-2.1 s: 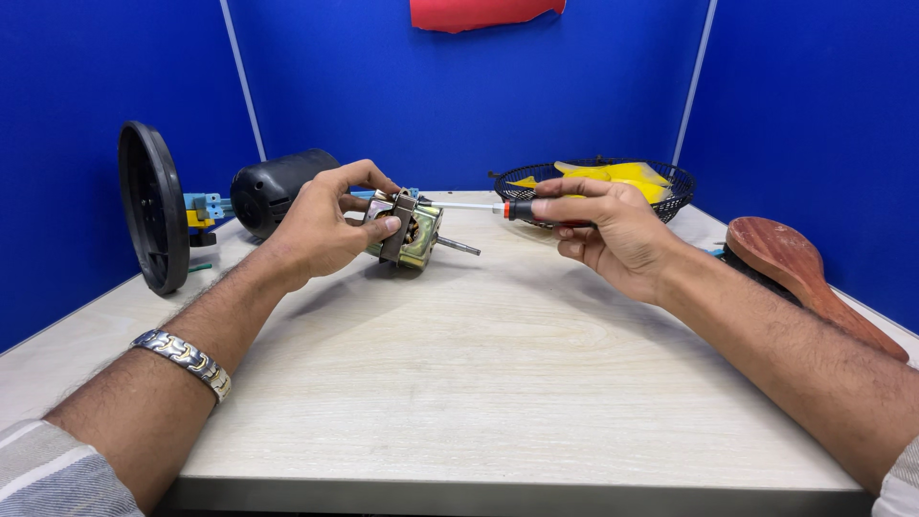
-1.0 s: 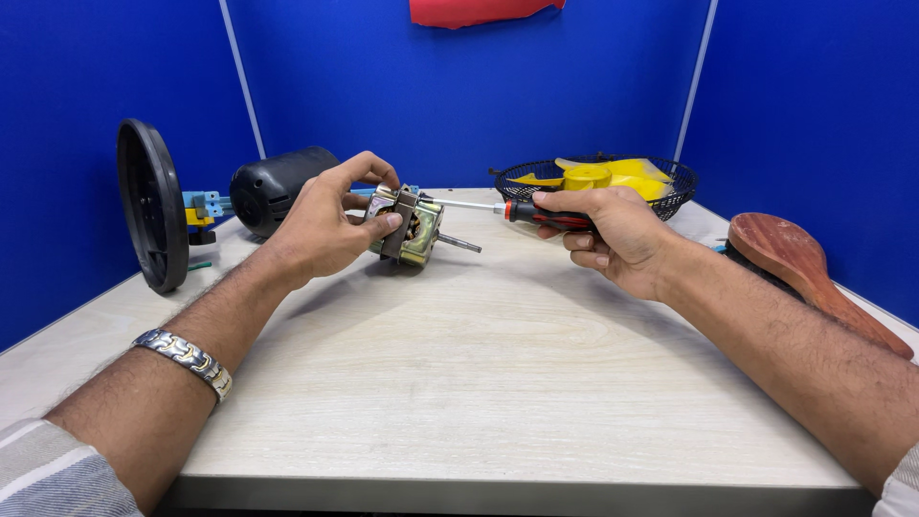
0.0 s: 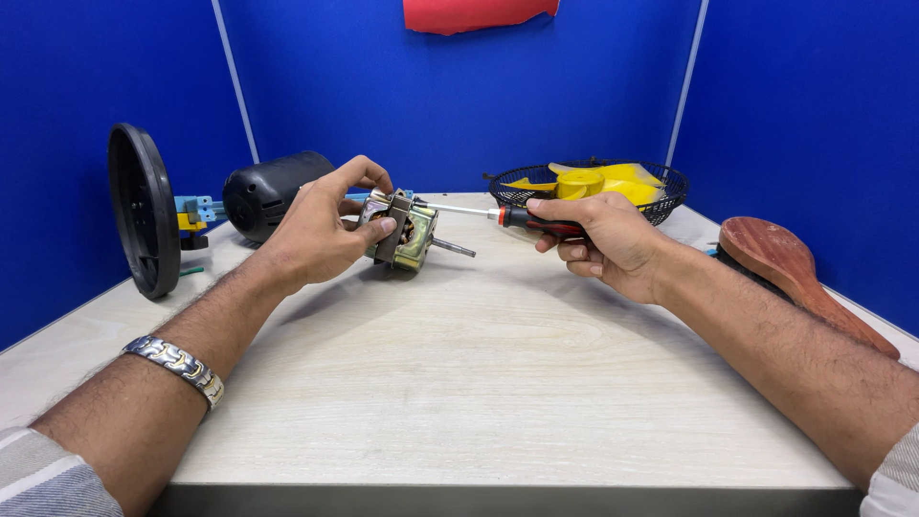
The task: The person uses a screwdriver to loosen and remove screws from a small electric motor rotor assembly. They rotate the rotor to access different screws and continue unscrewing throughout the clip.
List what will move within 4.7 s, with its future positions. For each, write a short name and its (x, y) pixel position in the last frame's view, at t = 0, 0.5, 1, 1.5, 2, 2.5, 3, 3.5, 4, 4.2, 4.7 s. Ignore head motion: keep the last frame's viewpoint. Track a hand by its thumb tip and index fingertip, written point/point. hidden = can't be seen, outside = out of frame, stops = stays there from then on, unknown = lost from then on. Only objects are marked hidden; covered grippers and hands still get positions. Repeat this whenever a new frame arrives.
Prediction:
right hand: (531, 204)/(533, 226) (524, 212)/(527, 247) (519, 242)/(527, 214) stops

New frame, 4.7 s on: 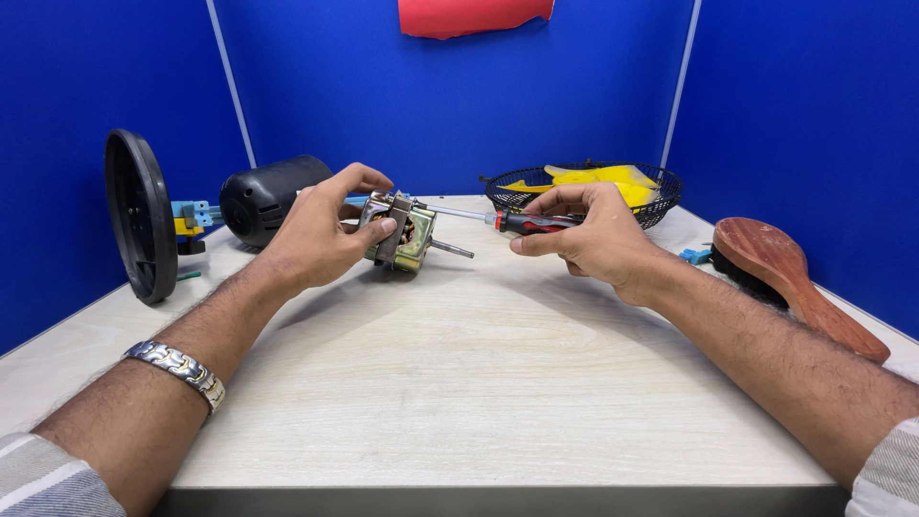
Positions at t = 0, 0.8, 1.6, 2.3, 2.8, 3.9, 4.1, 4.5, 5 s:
left hand: (391, 224)/(392, 193) (382, 206)/(387, 204) (375, 190)/(369, 203) (367, 206)/(368, 213) (367, 196)/(368, 201) (381, 204)/(388, 204) (379, 201)/(384, 208) (367, 184)/(374, 202) (360, 186)/(368, 207)
right hand: (516, 251)/(523, 224) (513, 256)/(522, 227) (506, 261)/(514, 233) (505, 262)/(513, 233) (502, 262)/(511, 232) (518, 257)/(527, 230) (517, 258)/(526, 230) (513, 262)/(519, 233) (512, 264)/(520, 242)

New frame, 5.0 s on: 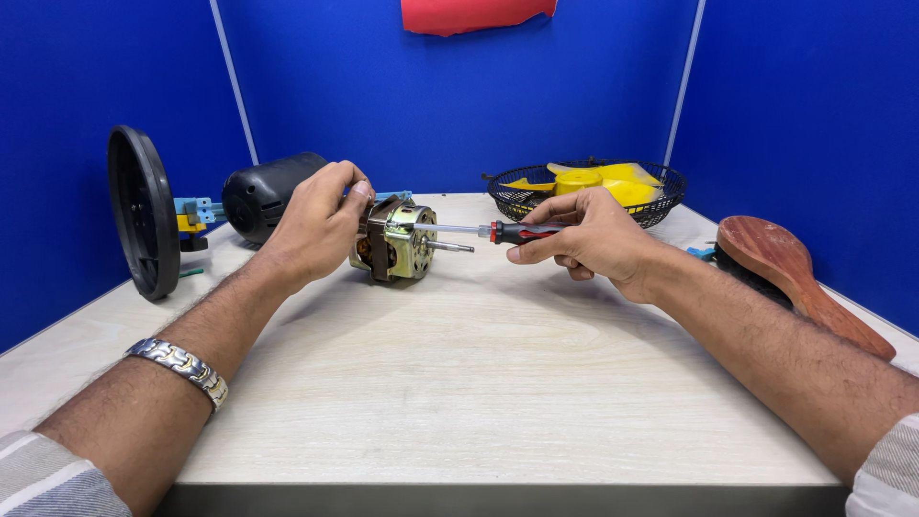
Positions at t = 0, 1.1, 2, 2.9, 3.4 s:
red and black screwdriver: (503, 233) (532, 193) (508, 218) (620, 239) (557, 230)
small metal nut: hidden (419, 191) (479, 240) (617, 260) hidden
left hand: (361, 184)/(369, 205) (418, 191)/(414, 204) (478, 240)/(473, 237) (353, 216)/(358, 218) (363, 212)/(356, 220)
right hand: (513, 262)/(521, 241) (526, 209)/(532, 225) (486, 237)/(498, 257) (626, 265)/(626, 248) (558, 235)/(574, 250)

